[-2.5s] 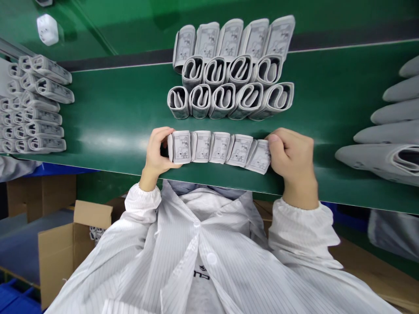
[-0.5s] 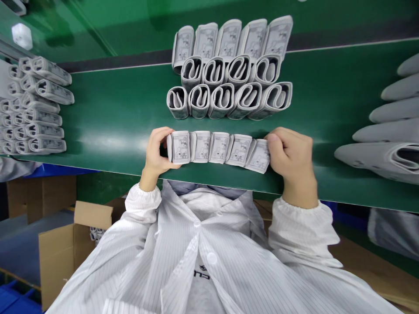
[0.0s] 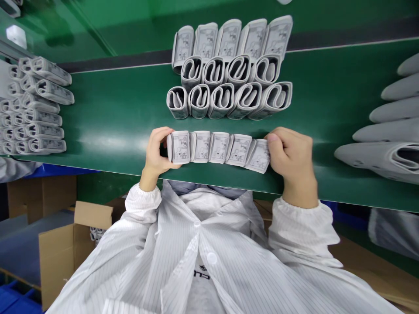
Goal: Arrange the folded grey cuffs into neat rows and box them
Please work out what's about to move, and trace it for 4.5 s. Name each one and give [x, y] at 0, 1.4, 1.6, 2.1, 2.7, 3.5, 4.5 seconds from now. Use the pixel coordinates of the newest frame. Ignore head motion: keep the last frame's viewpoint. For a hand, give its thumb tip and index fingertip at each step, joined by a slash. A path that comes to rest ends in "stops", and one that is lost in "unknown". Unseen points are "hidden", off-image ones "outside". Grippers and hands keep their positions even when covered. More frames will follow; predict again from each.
left hand: [187, 159]/[171, 131] [185, 161]/[172, 132] [187, 161]/[171, 131] [186, 160]/[171, 132] [187, 159]/[172, 132] [186, 153]/[171, 124] [191, 159]/[175, 122]
right hand: [267, 136]/[271, 149] [268, 136]/[273, 150] [267, 136]/[272, 150] [268, 136]/[271, 150] [267, 136]/[271, 150] [282, 135]/[277, 149] [285, 132]/[269, 146]

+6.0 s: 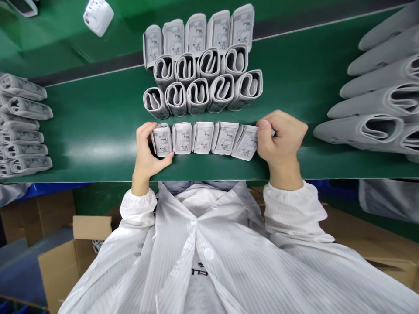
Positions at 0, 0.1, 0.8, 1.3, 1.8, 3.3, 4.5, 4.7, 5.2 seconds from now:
left hand: [175, 156]/[155, 126] [175, 156]/[155, 126] [175, 155]/[154, 125] [175, 155]/[153, 126] [174, 165]/[146, 130] [173, 158]/[149, 129] [172, 150]/[150, 121] stops
right hand: [261, 121]/[255, 134] [261, 121]/[254, 133] [261, 121]/[253, 133] [262, 117]/[257, 132] [263, 115]/[259, 131] [263, 115]/[257, 129] [267, 115]/[254, 126] stops

